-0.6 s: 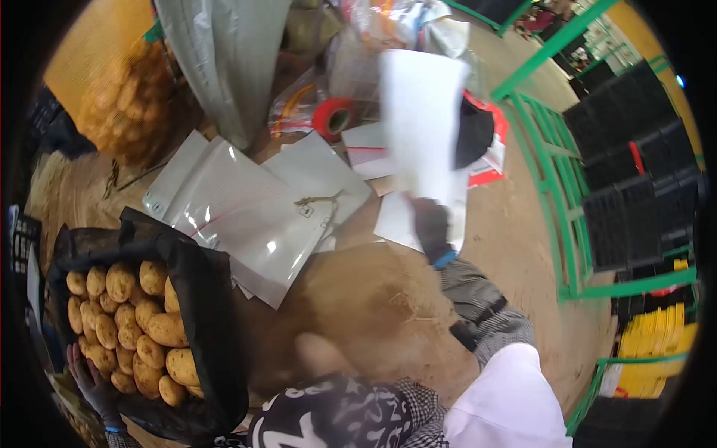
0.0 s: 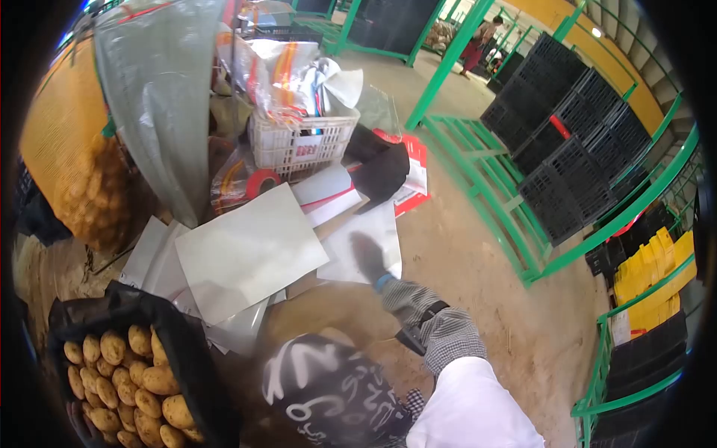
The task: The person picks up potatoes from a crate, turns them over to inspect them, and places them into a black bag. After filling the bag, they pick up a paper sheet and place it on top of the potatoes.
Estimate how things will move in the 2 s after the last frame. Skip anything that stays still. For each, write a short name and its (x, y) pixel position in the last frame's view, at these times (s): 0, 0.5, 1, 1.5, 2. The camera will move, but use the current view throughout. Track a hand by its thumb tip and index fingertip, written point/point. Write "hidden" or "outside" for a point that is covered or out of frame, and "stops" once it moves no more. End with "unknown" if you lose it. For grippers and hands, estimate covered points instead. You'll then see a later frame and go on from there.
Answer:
red printed paper sheet with white back: (412, 174) (412, 174) (412, 161) (375, 80) hidden
right hand: (354, 243)/(352, 234) (412, 194)/(412, 193) (411, 172)/(410, 171) (374, 128)/(370, 112) unknown

